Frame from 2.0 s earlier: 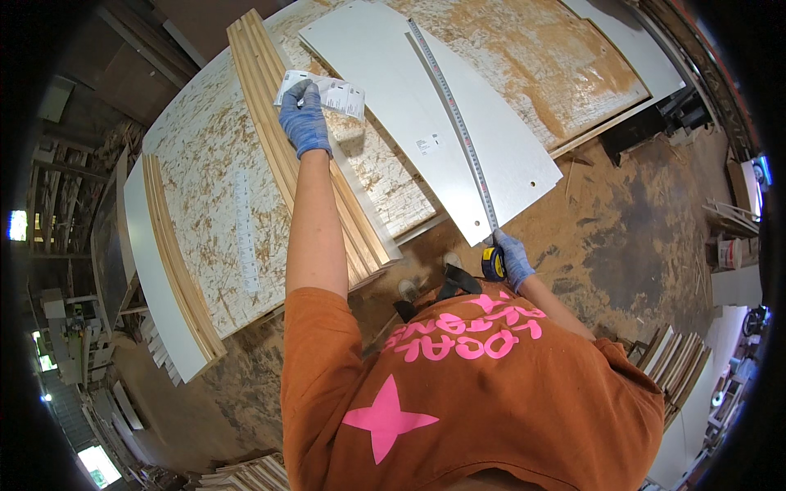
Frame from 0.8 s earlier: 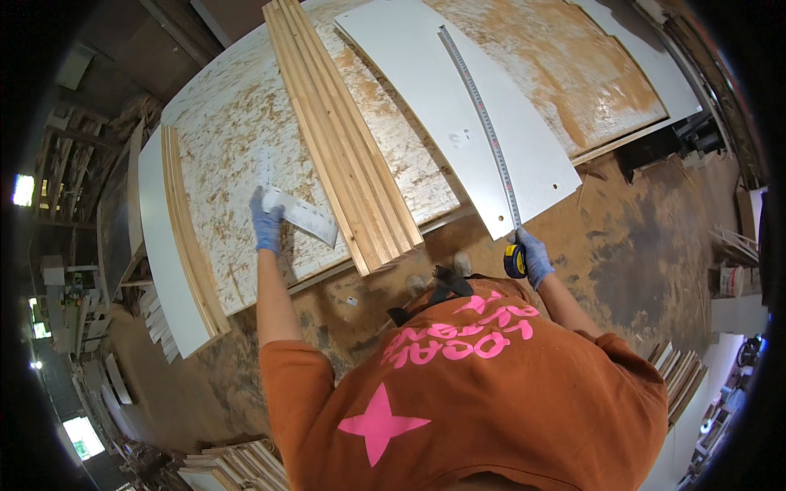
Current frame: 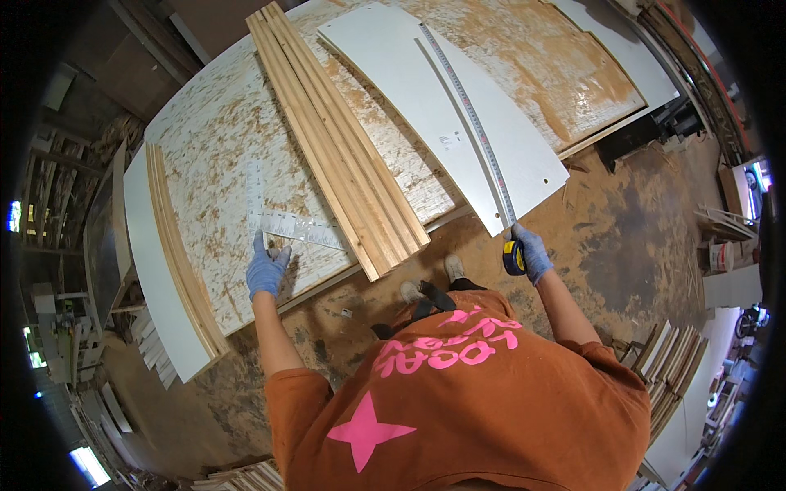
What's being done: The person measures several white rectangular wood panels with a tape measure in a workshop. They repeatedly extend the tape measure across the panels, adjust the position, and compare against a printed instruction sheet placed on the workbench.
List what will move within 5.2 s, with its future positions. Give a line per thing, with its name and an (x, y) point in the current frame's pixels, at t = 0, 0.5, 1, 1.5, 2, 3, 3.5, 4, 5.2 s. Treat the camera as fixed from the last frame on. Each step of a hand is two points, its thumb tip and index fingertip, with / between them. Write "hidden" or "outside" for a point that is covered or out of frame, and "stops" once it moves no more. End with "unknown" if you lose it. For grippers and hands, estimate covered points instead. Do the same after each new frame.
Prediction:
yellow and black tape measure: (513, 257) (503, 181) (470, 123) (475, 129) (554, 250) (551, 254) (592, 238) (611, 218) (551, 219)
white wood panel with holes: (454, 113) (454, 113) (454, 113) (454, 113) (454, 113) (504, 112) (540, 81) (538, 70) (564, 46)
white wood panel with holes: hidden hidden hidden hidden hidden hidden (530, 79) (530, 79) (497, 99)
left hand: (288, 250)/(259, 233) (330, 266)/(325, 258) (365, 312)/(351, 303) (367, 305)/(350, 291) (417, 298)/(413, 278) (485, 208)/(463, 188) (557, 180)/(540, 170) (567, 147)/(557, 149) (486, 215)/(461, 200)
right hand: (515, 224)/(506, 235) (493, 154)/(491, 168) (460, 102)/(460, 112) (467, 107)/(471, 124) (549, 219)/(546, 235) (549, 223)/(543, 241) (593, 208)/(585, 220) (612, 189)/(604, 201) (542, 189)/(537, 204)

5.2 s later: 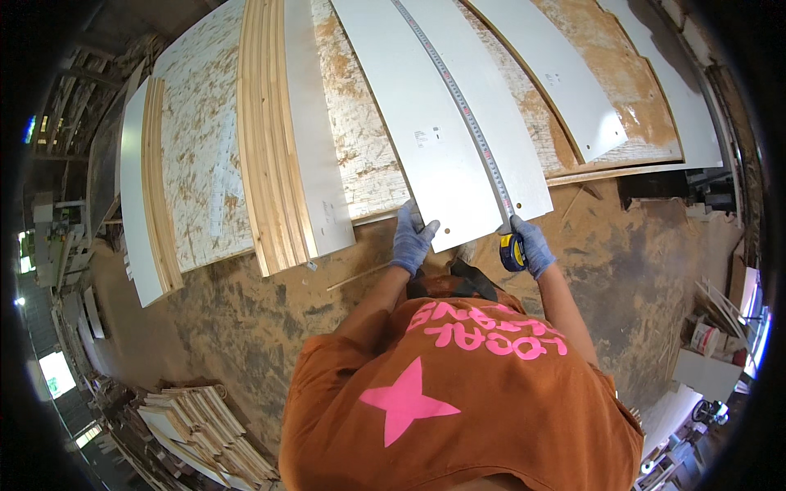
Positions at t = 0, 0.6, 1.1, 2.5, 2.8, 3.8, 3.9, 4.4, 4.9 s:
yellow and black tape measure: (512, 252) (506, 246) (503, 288) (502, 256) (542, 256) (591, 208) (589, 203) (561, 237) (507, 221)
white wood panel with holes: (452, 104) (444, 89) (465, 119) (481, 101) (499, 104) (574, 72) stops
white wood panel with holes: hidden hidden hidden hidden (488, 83) (488, 83) (488, 83) (460, 93) (449, 89)
left hand: (437, 224)/(416, 200) (435, 222)/(415, 197) (428, 225)/(412, 199) (448, 228)/(437, 211) (478, 185)/(471, 172) (537, 148)/(530, 127) (504, 154)/(498, 128) (424, 196)/(406, 182) (429, 198)/(415, 182)
right hand: (514, 216)/(503, 229) (509, 212)/(498, 225) (509, 255)/(499, 272) (509, 226)/(495, 236) (553, 224)/(543, 224) (598, 185)/(591, 188) (602, 185)/(596, 187) (576, 205)/(560, 203) (513, 194)/(496, 195)

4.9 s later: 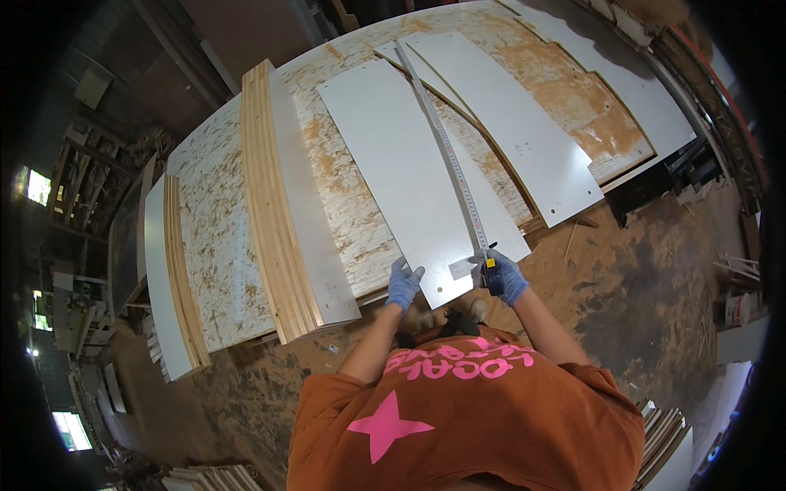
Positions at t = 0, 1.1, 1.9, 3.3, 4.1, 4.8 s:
yellow and black tape measure: (491, 274) (492, 312) stops
white wood panel with holes: (415, 172) (428, 188) stops
right hand: (491, 249)/(477, 253) (493, 282)/(487, 298) stops

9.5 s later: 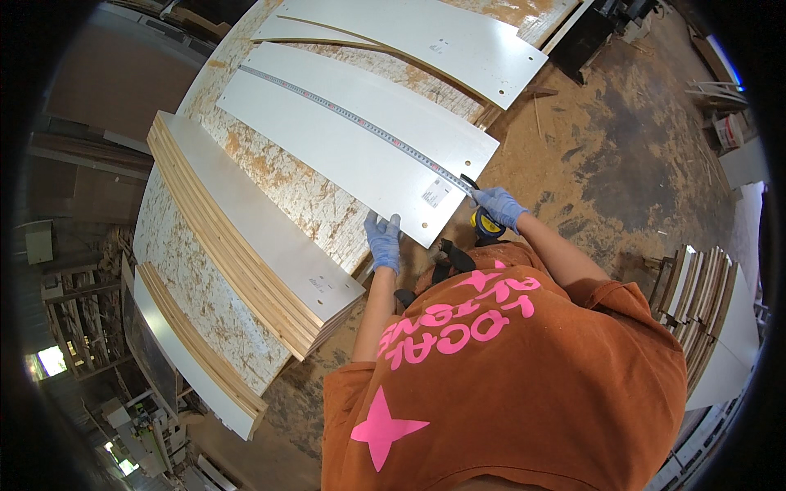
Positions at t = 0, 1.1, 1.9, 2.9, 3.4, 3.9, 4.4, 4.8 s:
white wood panel with holes: (359, 128) (359, 126) (362, 124) (387, 146) stops
left hand: (397, 217)/(373, 207) (397, 217)/(374, 207) (399, 218)/(378, 211) (406, 374)/(405, 386) (395, 361)/(394, 376) (398, 361)/(398, 376) (399, 356)/(396, 373) (400, 353)/(396, 367)

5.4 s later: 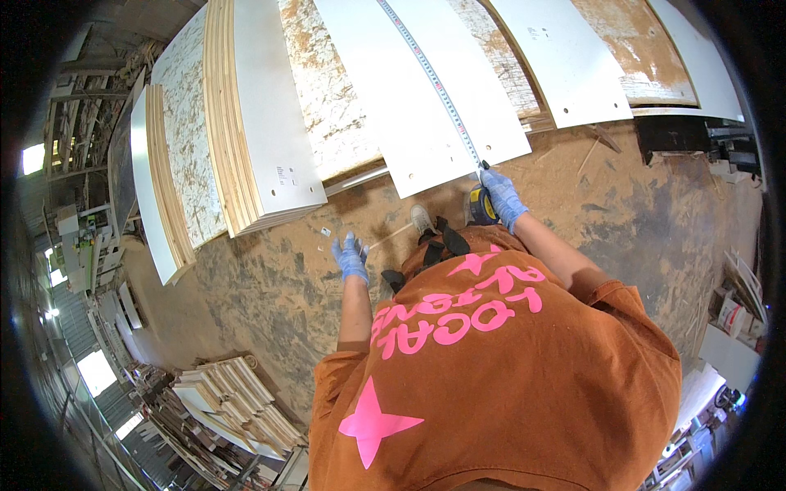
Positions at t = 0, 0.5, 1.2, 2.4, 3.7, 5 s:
yellow and black tape measure: (483, 206) (484, 203) (485, 196) (543, 167) (592, 227) (529, 230)
white wood panel with holes: (425, 83) (425, 83) (406, 52) (406, 47) (508, 47) (561, 60)
left hand: (351, 235)/(336, 237) (393, 197)/(380, 190) (413, 187)/(400, 175) (417, 185)/(419, 181) (491, 197)/(488, 183) (427, 168)/(412, 160)
right hand: (482, 172)/(472, 179) (482, 171)/(472, 176) (486, 161)/(479, 172) (537, 130)/(531, 145) (599, 193)/(590, 200) (530, 193)/(524, 202)

